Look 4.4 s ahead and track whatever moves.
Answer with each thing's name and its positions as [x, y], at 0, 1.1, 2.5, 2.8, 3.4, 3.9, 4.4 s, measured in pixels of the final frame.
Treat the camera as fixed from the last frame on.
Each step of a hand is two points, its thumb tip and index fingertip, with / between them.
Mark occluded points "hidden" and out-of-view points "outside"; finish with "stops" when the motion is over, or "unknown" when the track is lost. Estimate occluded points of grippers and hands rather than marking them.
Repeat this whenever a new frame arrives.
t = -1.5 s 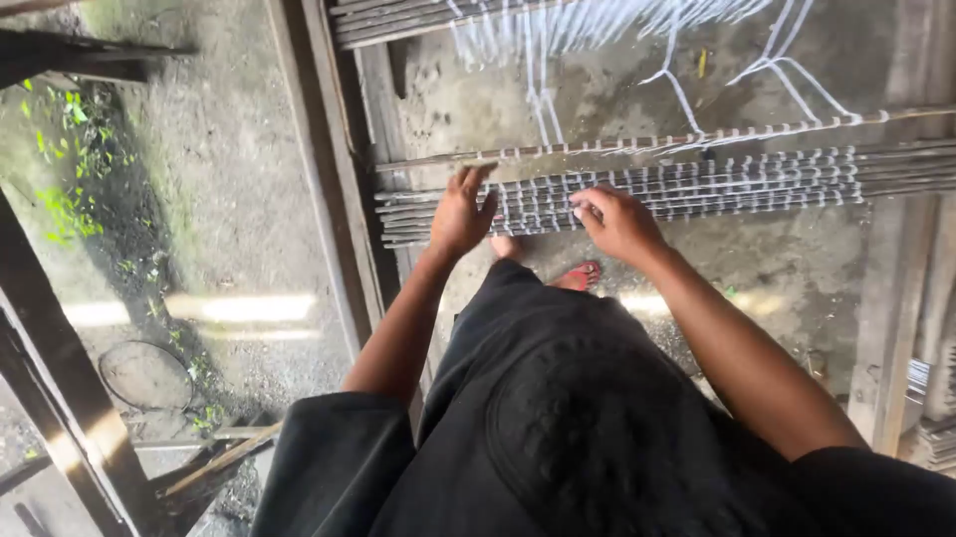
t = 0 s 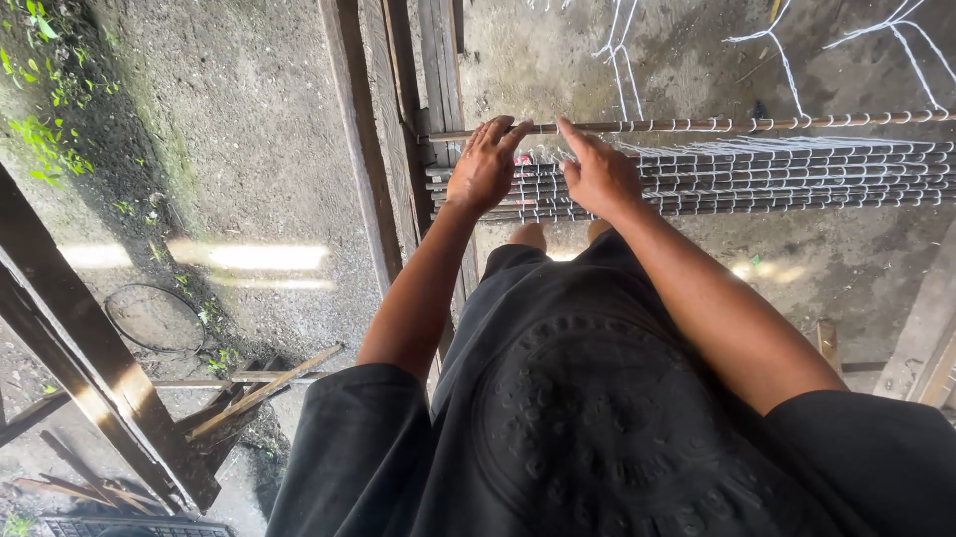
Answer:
thin wooden stick with white string loops: [702, 125] [716, 127] [767, 123] [758, 125] [806, 125] stops
left hand: [507, 155]/[530, 129] [506, 152]/[518, 122] [489, 144]/[496, 124] [495, 147]/[496, 116] [714, 254]/[716, 261] [745, 282]/[733, 275] [758, 276]/[743, 267]
right hand: [566, 166]/[561, 118] [606, 160]/[617, 111] [621, 167]/[616, 122] [698, 168]/[711, 129] outside outside outside

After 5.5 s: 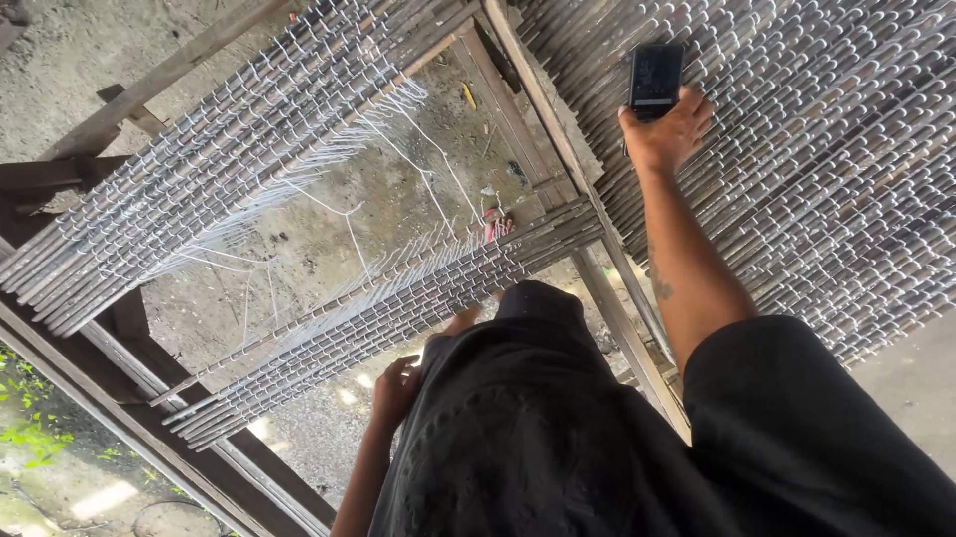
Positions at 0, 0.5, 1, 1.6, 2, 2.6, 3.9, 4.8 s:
thin wooden stick with white string loops: [373, 288] [373, 288] [373, 288] [373, 288] [321, 309] [330, 304] stops
black smartphone: [654, 82] [652, 83] [654, 104] hidden hidden hidden hidden hidden
left hand: [419, 369]/[418, 361] [418, 369]/[417, 360] [416, 370]/[414, 358] [289, 382]/[283, 364] [218, 399]/[201, 372] [210, 407]/[196, 369] [217, 407]/[195, 371] [222, 404]/[196, 370]
right hand: [625, 114]/[689, 88] [618, 113]/[683, 88] [606, 156]/[654, 131] [357, 339]/[347, 333] [263, 378]/[240, 355] [292, 343]/[267, 319] [319, 333]/[293, 308] [313, 333]/[291, 311]

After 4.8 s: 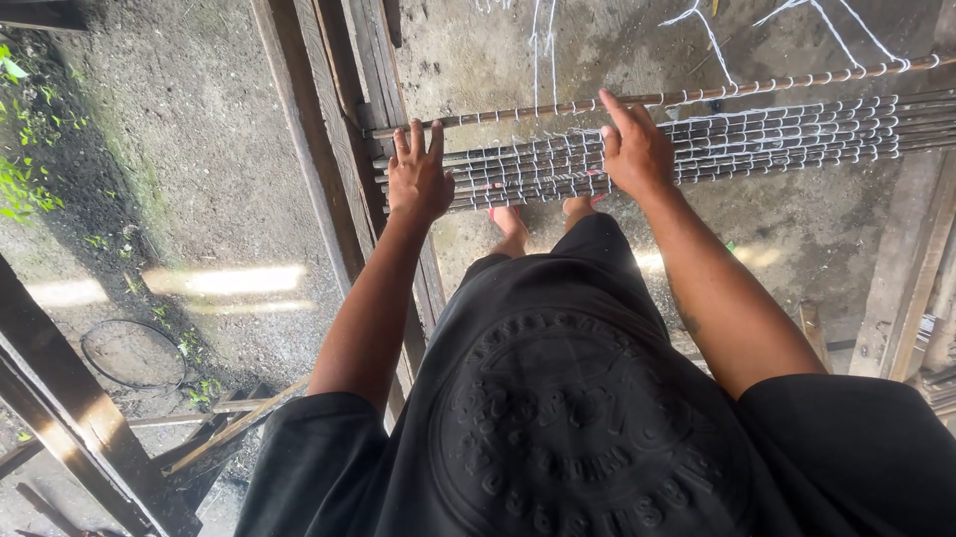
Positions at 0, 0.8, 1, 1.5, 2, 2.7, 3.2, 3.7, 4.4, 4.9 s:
thin wooden stick with white string loops: [665, 98] [670, 98] [669, 97] [666, 98] [667, 99] [664, 99] [669, 100] [680, 98] [699, 101] [701, 100]
left hand: [443, 176]/[435, 121] [440, 177]/[436, 120] [443, 177]/[435, 119] [446, 176]/[435, 119] [446, 174]/[437, 122] [444, 179]/[434, 122] [445, 179]/[434, 124] [450, 178]/[433, 123] [456, 187]/[438, 126] [457, 190]/[438, 125]
right hand: [609, 128]/[605, 88] [648, 133]/[647, 91] [661, 125]/[667, 83] [639, 133]/[634, 90] [681, 125]/[703, 79] [687, 126]/[688, 86] [701, 127]/[710, 88] [724, 118]/[726, 79] [697, 122]/[695, 85] [689, 129]/[683, 89]

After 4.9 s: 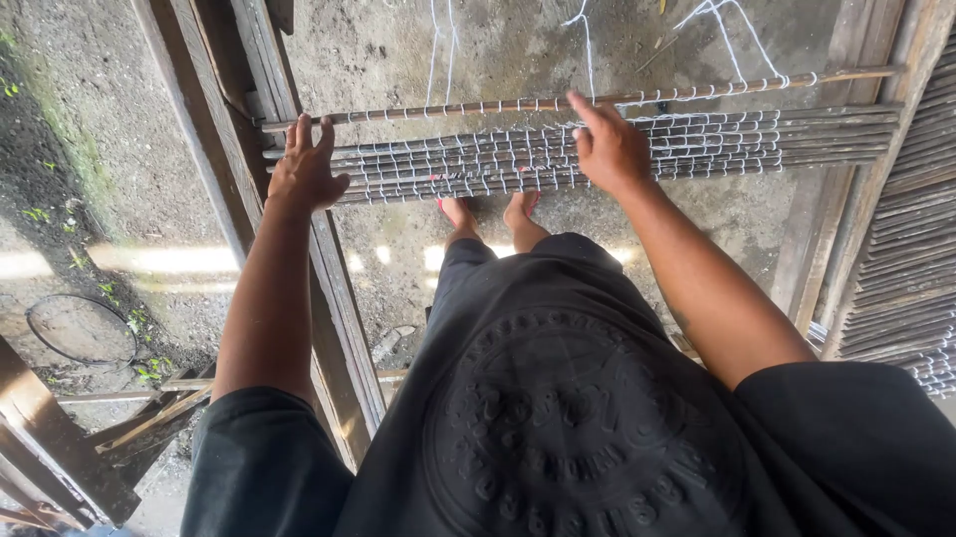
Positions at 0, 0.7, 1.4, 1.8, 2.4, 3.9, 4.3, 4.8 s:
right hand: [581, 129]/[573, 88] [617, 133]/[618, 90] [643, 125]/[662, 82] [643, 127]/[654, 84] [663, 126]/[692, 89] [714, 129]/[731, 88] [704, 129]/[712, 90] [703, 130]/[703, 92]

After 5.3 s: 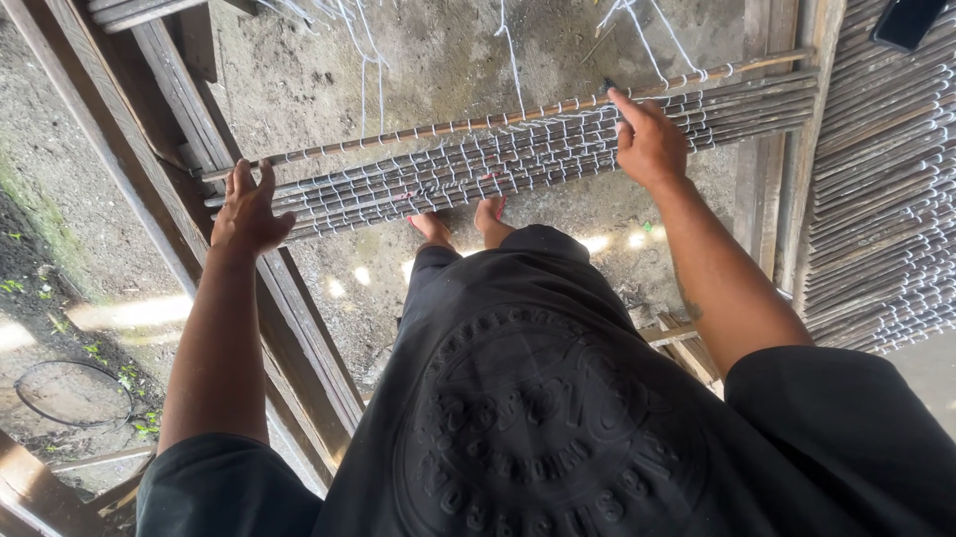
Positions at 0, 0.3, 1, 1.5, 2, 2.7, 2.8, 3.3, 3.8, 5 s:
thin wooden stick with white string loops: [511, 118] [510, 119] [507, 119] [505, 119] [502, 119] [502, 118] [504, 118] [497, 120] [441, 124] [436, 130]
left hand: [294, 217]/[265, 157] [293, 218]/[265, 159] [294, 217]/[263, 159] [294, 218]/[265, 159] [294, 219]/[264, 159] [289, 211]/[266, 160] [289, 212]/[269, 161] [287, 209]/[271, 159] [287, 196]/[292, 148] [296, 204]/[288, 155]
right hand: [626, 123]/[614, 90] [662, 115]/[672, 72] [693, 105]/[699, 64] [700, 105]/[699, 65] [732, 98]/[737, 57] [726, 106]/[729, 66] [730, 109]/[735, 64] [539, 130]/[523, 98] [343, 186]/[320, 143] [352, 184]/[327, 139]

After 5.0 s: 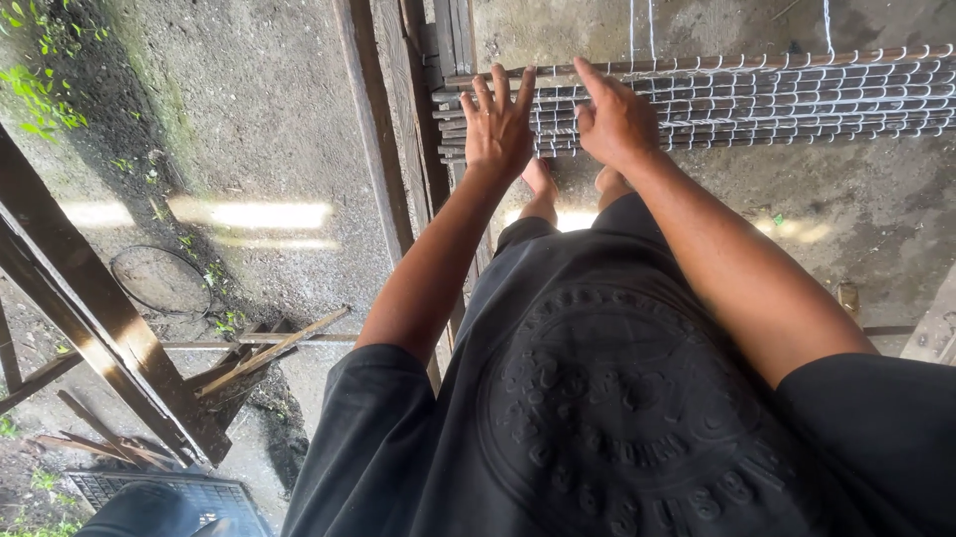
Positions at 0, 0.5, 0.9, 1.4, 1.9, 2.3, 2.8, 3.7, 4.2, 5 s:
thin wooden stick with white string loops: [724, 61] [725, 62] [730, 62] [732, 63] [736, 61] [738, 62] [741, 61] [752, 62] [754, 61] [761, 59]
right hand: [585, 111]/[581, 54] [603, 103]/[604, 48] [612, 97]/[623, 50] [639, 103]/[652, 54] [666, 94]/[676, 44] [645, 104]/[643, 54] [697, 90]/[721, 42] [721, 92]/[733, 42] [746, 85]/[774, 46] [764, 91]/[777, 46]

